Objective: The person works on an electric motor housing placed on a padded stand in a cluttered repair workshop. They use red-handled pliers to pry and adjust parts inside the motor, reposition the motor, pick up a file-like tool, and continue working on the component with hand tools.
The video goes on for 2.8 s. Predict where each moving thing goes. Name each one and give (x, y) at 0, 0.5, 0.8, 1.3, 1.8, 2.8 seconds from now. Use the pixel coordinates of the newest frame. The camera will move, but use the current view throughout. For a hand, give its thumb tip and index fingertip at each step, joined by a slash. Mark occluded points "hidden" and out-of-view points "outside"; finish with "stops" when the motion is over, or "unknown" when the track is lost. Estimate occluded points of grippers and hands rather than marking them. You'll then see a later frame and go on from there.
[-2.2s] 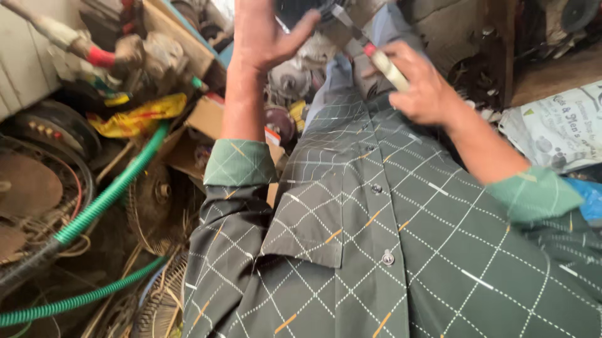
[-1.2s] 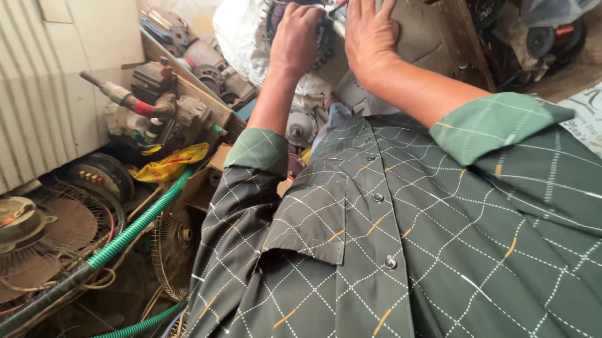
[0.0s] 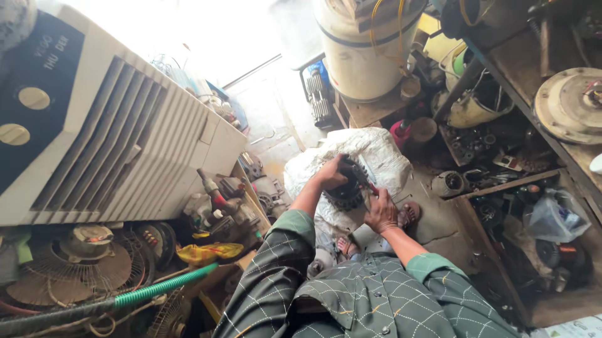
finned electric motor housing: (346, 183) (348, 185) (345, 185) (347, 186) (336, 186) (321, 195)
pliers with red and cream handles: (372, 192) (369, 191) (425, 203) (501, 266) (599, 237) outside
left hand: (350, 180)/(353, 151) (357, 177)/(354, 154) (344, 204)/(327, 169) (342, 194)/(331, 183) (331, 189)/(311, 195) (317, 205)/(303, 221)
right hand: (367, 206)/(367, 191) (366, 215)/(368, 206) (413, 239)/(420, 219) (472, 294)/(480, 284) (562, 259)/(574, 253) outside

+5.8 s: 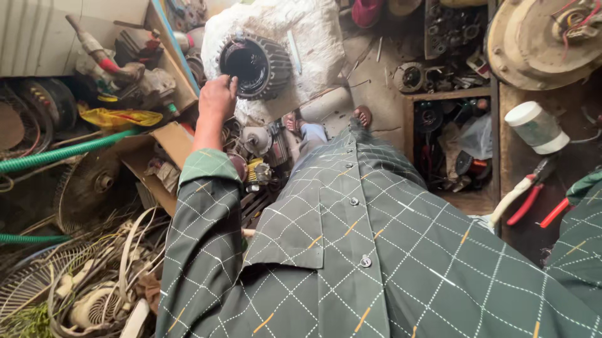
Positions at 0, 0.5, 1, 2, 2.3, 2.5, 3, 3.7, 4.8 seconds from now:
finned electric motor housing: (254, 66) (254, 63) (253, 69) (262, 71) (264, 73) (263, 74) (263, 78) (255, 81) (263, 73)
left hand: (238, 75)/(231, 83) (239, 69)/(231, 80) (233, 83)/(230, 81) (242, 79)/(240, 77) (230, 70)/(241, 80) (216, 55)/(236, 66) (267, 38)/(266, 64) (261, 82)/(257, 86) (251, 114)/(255, 90)

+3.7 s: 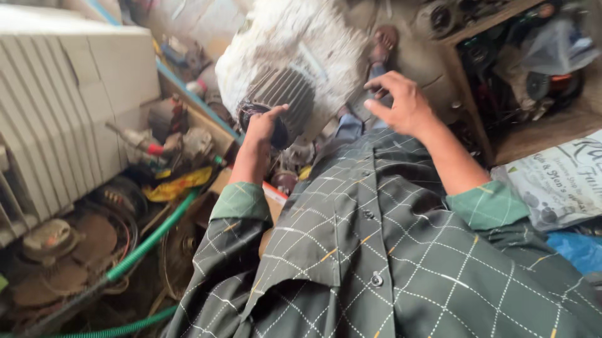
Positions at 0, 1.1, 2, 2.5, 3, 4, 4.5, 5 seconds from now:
finned electric motor housing: (277, 105) (284, 96) (309, 92) (308, 102) (305, 104) (291, 108) (307, 103) (315, 114)
left hand: (285, 105)/(281, 109) (289, 141)/(281, 114) (295, 82)/(277, 66) (289, 88)/(282, 75) (283, 88)/(275, 79) (268, 112)/(262, 85) (277, 91)/(273, 76) (294, 92)/(287, 90)
right hand: (367, 103)/(368, 89) (294, 109)/(306, 90) (297, 133)/(308, 112) (338, 124)/(333, 95) (340, 109)/(338, 85) unknown

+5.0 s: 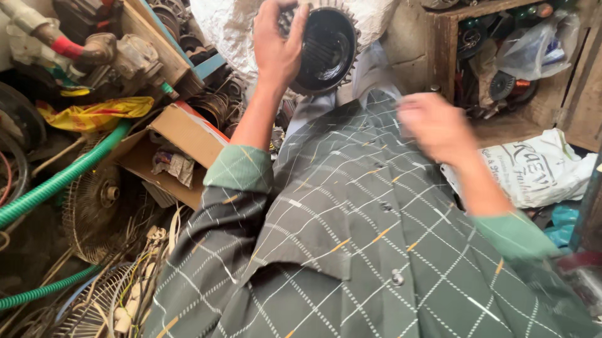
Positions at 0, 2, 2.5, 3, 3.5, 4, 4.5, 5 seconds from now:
finned electric motor housing: (320, 49) (331, 53) (320, 43) (306, 44) (305, 24) (304, 22) (310, 20) (313, 22)
pliers with red and cream handles: hidden hidden hidden hidden outside (591, 146) (559, 153) (384, 65)
left hand: (303, 10)/(291, 5) (339, 6)/(329, 1) (321, 78)/(308, 13) (304, 46)/(293, 6) (298, 18)/outside outside (309, 25)/(306, 11) (301, 31)/(298, 12)
right hand: (402, 112)/(402, 103) (365, 9)/(382, 7) unknown

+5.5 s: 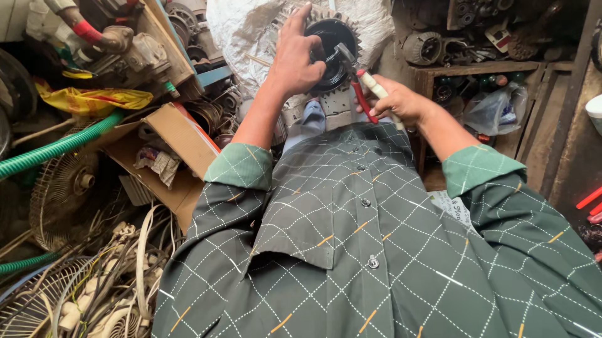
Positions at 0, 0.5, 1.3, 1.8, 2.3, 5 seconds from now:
finned electric motor housing: (325, 53) (324, 59) (317, 65) (320, 65) (323, 65) hidden
pliers with red and cream handles: (363, 83) (357, 85) (350, 94) (341, 101) (336, 102) (333, 85)
left hand: (319, 64)/(319, 55) (346, 36)/(322, 2) (316, 22)/(304, 17) unknown
right hand: (376, 111)/(356, 88) (363, 106)/(365, 97) (356, 111)/(355, 93) (348, 122)/(355, 95) (347, 116)/(344, 103) (342, 98)/(335, 82)

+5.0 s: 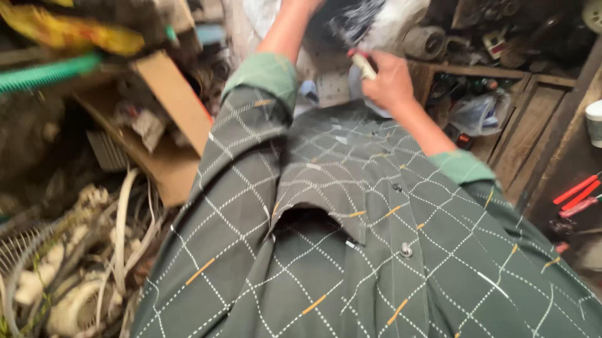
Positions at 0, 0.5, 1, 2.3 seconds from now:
pliers with red and cream handles: (357, 58) (348, 70) (348, 80) (383, 75)
right hand: (365, 73)/(359, 56) (353, 84)/(351, 74) (358, 103)/(346, 82) (400, 100)/(367, 77)

